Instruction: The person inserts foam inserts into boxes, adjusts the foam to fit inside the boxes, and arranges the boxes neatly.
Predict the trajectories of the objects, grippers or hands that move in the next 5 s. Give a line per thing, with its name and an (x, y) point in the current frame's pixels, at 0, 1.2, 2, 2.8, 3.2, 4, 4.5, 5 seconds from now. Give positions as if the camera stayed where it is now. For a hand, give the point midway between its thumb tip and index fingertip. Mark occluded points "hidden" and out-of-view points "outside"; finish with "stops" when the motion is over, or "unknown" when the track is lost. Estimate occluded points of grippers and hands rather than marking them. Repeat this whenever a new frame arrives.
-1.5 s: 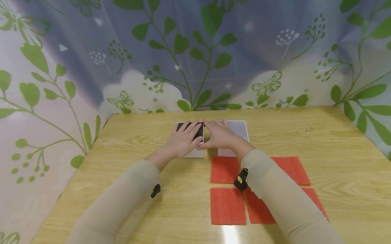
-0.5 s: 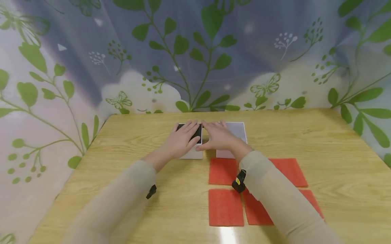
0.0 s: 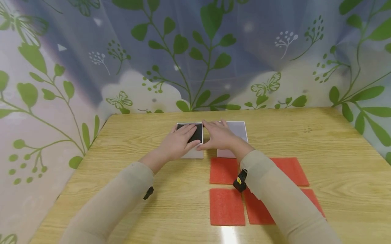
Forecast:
left hand: (198, 134) (204, 138) (202, 145) (200, 147) (200, 147) (186, 145) (182, 145) (180, 145)

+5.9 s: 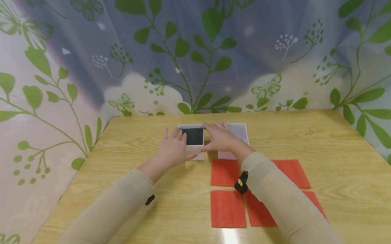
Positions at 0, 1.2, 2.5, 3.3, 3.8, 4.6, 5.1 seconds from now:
left hand: (191, 143) (202, 141) (200, 146) (188, 148) (182, 147) (189, 143) (201, 145)

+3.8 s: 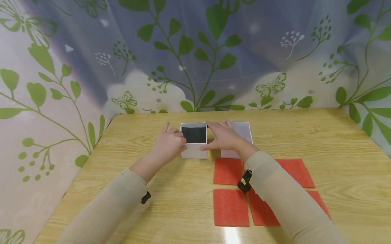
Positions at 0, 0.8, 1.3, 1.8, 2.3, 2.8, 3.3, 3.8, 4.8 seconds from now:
left hand: (185, 146) (192, 142) (204, 144) (206, 142) (199, 142) (197, 142) (199, 140) (204, 139) (224, 134)

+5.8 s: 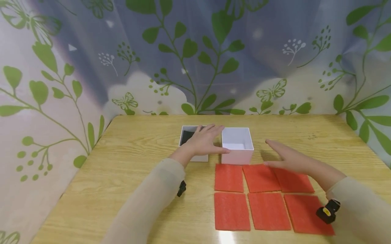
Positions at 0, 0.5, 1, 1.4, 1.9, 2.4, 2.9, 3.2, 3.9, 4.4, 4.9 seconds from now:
red foam square: (294, 180) (294, 180) (292, 178) (292, 178) (292, 176) (293, 176) (291, 175) (291, 176) (293, 173) (294, 169) (290, 166)
right hand: (261, 151) (281, 170) (282, 175) (281, 175) (279, 173) (280, 173) (279, 172) (279, 174) (280, 169) (281, 166) (277, 163)

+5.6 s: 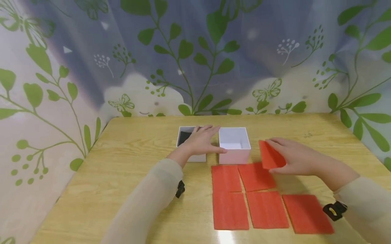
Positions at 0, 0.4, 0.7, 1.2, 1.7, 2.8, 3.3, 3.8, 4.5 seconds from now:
red foam square: (274, 155) (265, 149) (256, 146) (244, 140) (238, 139) hidden (232, 137) stops
right hand: (263, 153) (254, 148) (246, 145) (235, 140) (230, 138) unknown

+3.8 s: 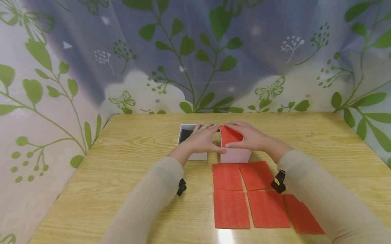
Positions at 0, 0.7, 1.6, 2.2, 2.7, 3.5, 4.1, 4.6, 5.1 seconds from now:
right hand: (224, 134) (221, 133) (220, 133) (220, 135) (240, 133) (246, 135) (239, 146) (240, 145) (240, 142)

